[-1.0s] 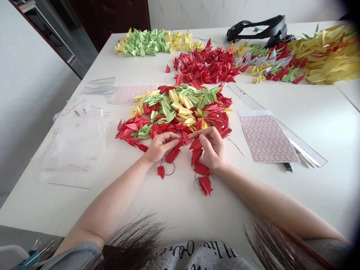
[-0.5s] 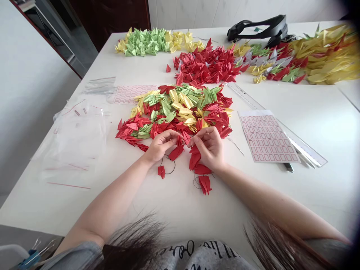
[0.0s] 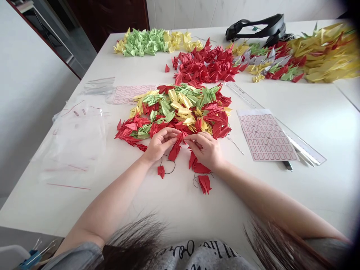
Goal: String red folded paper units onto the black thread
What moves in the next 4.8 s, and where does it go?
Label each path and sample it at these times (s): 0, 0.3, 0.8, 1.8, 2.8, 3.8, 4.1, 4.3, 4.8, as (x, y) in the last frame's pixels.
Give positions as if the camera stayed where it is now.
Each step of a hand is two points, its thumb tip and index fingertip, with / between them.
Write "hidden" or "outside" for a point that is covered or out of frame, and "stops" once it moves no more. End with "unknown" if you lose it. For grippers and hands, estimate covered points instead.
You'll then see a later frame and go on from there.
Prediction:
red folded paper units on black thread: (180, 143) (181, 143) (182, 144) (182, 144) (183, 142) (185, 139) (184, 138) (183, 135) (181, 132)
left hand: (180, 139)/(180, 134) (181, 140)/(183, 136) (181, 142)/(184, 135) (179, 145)/(183, 140) (182, 146)/(181, 149) (183, 143)/(182, 139) (179, 137)/(177, 136) (175, 134)/(174, 133) (172, 132)/(174, 131)
right hand: (186, 141)/(184, 141) (190, 138)/(189, 141) (188, 141)/(189, 140) (184, 145)/(186, 142) (195, 135)/(193, 137) (198, 132)/(200, 136) (193, 137)/(196, 137) (194, 137)/(197, 137) (198, 136)/(199, 137)

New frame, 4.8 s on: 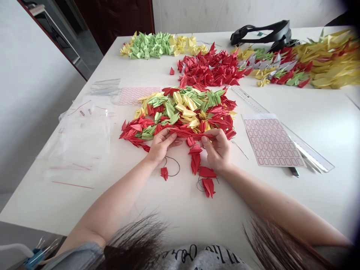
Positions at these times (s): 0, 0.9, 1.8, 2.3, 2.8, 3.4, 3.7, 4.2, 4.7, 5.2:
red folded paper units on black thread: (186, 133) (187, 136) (187, 136) (187, 137) (187, 136) (187, 135) (188, 137) (189, 141) stops
left hand: (178, 134)/(179, 133) (178, 135)/(177, 134) (179, 135)/(178, 134) (180, 136)/(179, 135) (178, 134)/(177, 134) (178, 135)/(178, 134) (182, 137)/(183, 136) (180, 134)/(179, 145) stops
right hand: (203, 138)/(204, 139) (203, 141)/(203, 142) (203, 141)/(203, 141) (204, 136)/(205, 141) (205, 137)/(205, 142) (204, 136)/(206, 141) (205, 135)/(206, 140) (202, 135)/(209, 151) (203, 132)/(207, 151) (201, 134)/(205, 152)

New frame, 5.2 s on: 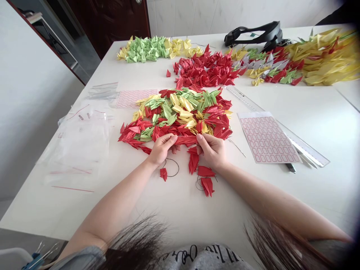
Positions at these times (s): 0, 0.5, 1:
red folded paper units on black thread: (186, 140) (182, 147) (181, 143)
left hand: (178, 135)/(178, 146) (184, 145)/(189, 149) (180, 138)/(184, 144)
right hand: (197, 134)/(202, 151) (189, 141)/(197, 150) (197, 140)/(197, 143)

